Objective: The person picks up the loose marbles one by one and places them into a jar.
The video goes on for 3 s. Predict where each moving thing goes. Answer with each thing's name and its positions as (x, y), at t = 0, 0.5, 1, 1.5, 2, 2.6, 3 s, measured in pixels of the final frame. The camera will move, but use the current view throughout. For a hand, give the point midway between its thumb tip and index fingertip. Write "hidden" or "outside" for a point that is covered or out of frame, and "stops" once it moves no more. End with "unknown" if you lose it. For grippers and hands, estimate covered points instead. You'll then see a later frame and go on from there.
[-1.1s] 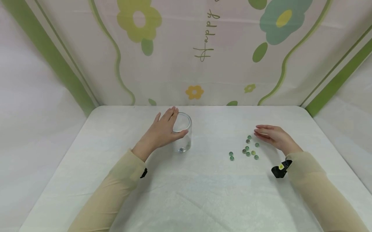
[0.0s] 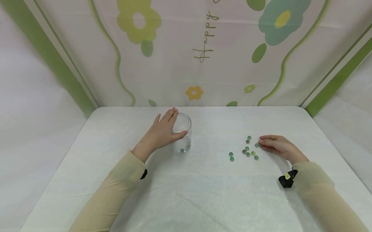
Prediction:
green glass marble: (256, 145) (256, 145) (256, 145) (256, 144) (258, 139) (254, 130) (245, 123)
right hand: (259, 141) (259, 141) (257, 142) (257, 143) (260, 136) (255, 126) (247, 118)

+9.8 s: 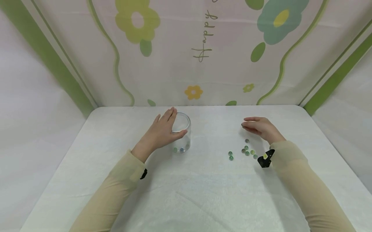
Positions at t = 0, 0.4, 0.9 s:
green glass marble: (243, 125) (230, 118) (208, 116)
right hand: (244, 122) (232, 115) (210, 113)

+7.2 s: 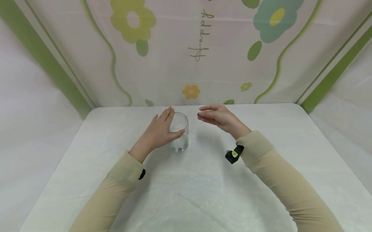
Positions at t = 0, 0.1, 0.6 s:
dark reddish-green glass marble: (198, 115) (195, 115) (187, 116)
right hand: (201, 112) (197, 112) (188, 113)

